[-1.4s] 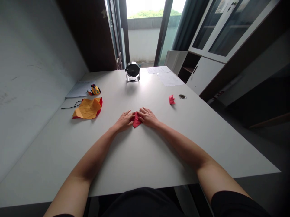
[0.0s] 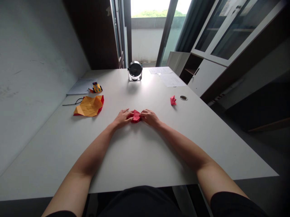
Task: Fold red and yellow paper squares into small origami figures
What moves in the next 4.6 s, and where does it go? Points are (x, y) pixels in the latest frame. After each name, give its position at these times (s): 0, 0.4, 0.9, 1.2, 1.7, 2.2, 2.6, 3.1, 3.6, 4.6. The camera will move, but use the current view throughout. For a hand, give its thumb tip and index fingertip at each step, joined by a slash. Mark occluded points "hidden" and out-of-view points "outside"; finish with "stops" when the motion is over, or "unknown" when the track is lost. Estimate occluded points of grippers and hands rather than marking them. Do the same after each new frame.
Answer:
red folded origami paper: (136, 116) (136, 118) (136, 118) (137, 120) (138, 120) (139, 119) (139, 120) (138, 122) (140, 122) (138, 113)
left hand: (133, 118)/(135, 115) (131, 118)/(134, 117) (130, 118)/(136, 109) (132, 119)/(138, 116) (134, 119)/(138, 116) (133, 120)/(137, 116) (134, 120)/(137, 116) (134, 117)/(135, 112) (135, 117)/(135, 118) (132, 112)/(132, 111)
right hand: (141, 117)/(139, 118) (140, 116)/(141, 118) (141, 116)/(141, 116) (139, 118)/(141, 116) (139, 117)/(142, 114) (147, 112)/(147, 112) (143, 113)/(145, 114) (141, 114)/(143, 116) (142, 111)/(145, 116) (138, 117)/(139, 116)

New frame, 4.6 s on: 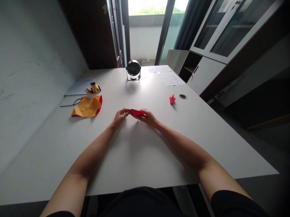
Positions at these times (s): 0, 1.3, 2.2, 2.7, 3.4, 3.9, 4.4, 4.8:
left hand: (130, 112)/(131, 111) (133, 117)/(133, 117) (133, 118)/(134, 111) (134, 117)/(135, 110) (134, 116)/(133, 116) (132, 118)/(133, 116) (133, 118)/(135, 116) (134, 121)/(135, 115)

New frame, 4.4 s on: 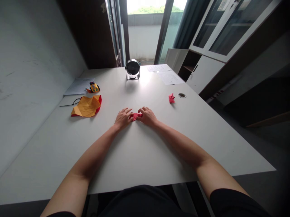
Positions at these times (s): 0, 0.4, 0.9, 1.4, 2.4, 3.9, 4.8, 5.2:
right hand: (137, 117)/(138, 113) (141, 114)/(142, 112) (140, 113)/(142, 111) (146, 109)/(146, 110) (142, 112)/(140, 112) (139, 113)/(137, 112) (139, 111)/(139, 106) (139, 112)/(138, 108)

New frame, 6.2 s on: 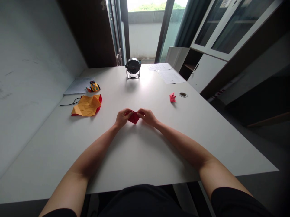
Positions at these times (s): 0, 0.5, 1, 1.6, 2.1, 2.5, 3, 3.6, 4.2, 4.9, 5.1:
red folded origami paper: (134, 118) (134, 118) (134, 116) (136, 116) (136, 116) (135, 116) (133, 115) (133, 116) (136, 110) (135, 112) (135, 112)
right hand: (138, 114)/(138, 115) (137, 116)/(139, 118) (137, 115)/(141, 117) (139, 111)/(143, 116) (140, 110)/(142, 115) (141, 110)/(141, 113) (141, 112)/(140, 113) (138, 114)/(137, 114) (141, 109)/(141, 109) (140, 110)/(139, 109) (140, 111)/(138, 109)

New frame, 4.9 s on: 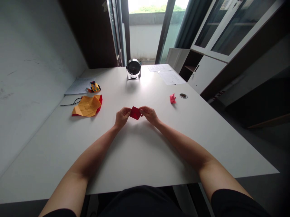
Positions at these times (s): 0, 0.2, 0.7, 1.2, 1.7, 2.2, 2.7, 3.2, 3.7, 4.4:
red folded origami paper: (135, 113) (135, 113) (135, 116) (136, 118) (135, 119) (136, 118) (138, 115) (139, 117) (140, 116) (139, 111)
left hand: (131, 112)/(131, 111) (131, 112)/(131, 111) (132, 112)/(133, 112) (134, 113)/(135, 113) (134, 113)/(133, 114) (133, 112)/(133, 114) (133, 112)/(132, 113) (135, 114)/(135, 116) stops
right hand: (140, 111)/(139, 110) (140, 112)/(138, 110) (139, 113)/(138, 114) (139, 114)/(140, 116) (138, 114)/(140, 116) (139, 111)/(143, 115) (137, 115)/(138, 115) (140, 111)/(141, 114) (142, 109)/(142, 114) (142, 109)/(142, 110)

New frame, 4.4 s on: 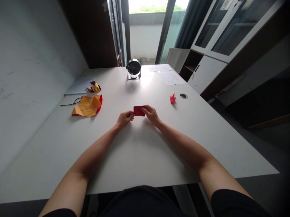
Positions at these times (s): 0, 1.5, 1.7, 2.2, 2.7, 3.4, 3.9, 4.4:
red folded origami paper: (139, 111) (136, 114) (135, 112) (133, 115) (135, 116) (137, 112) (135, 110) (136, 112)
right hand: (142, 109)/(142, 110) (138, 114)/(139, 117) (139, 114)/(140, 117) (138, 113)/(142, 117) (140, 111)/(142, 115) (139, 112)/(140, 115) (138, 114)/(141, 117) (138, 114)/(141, 118)

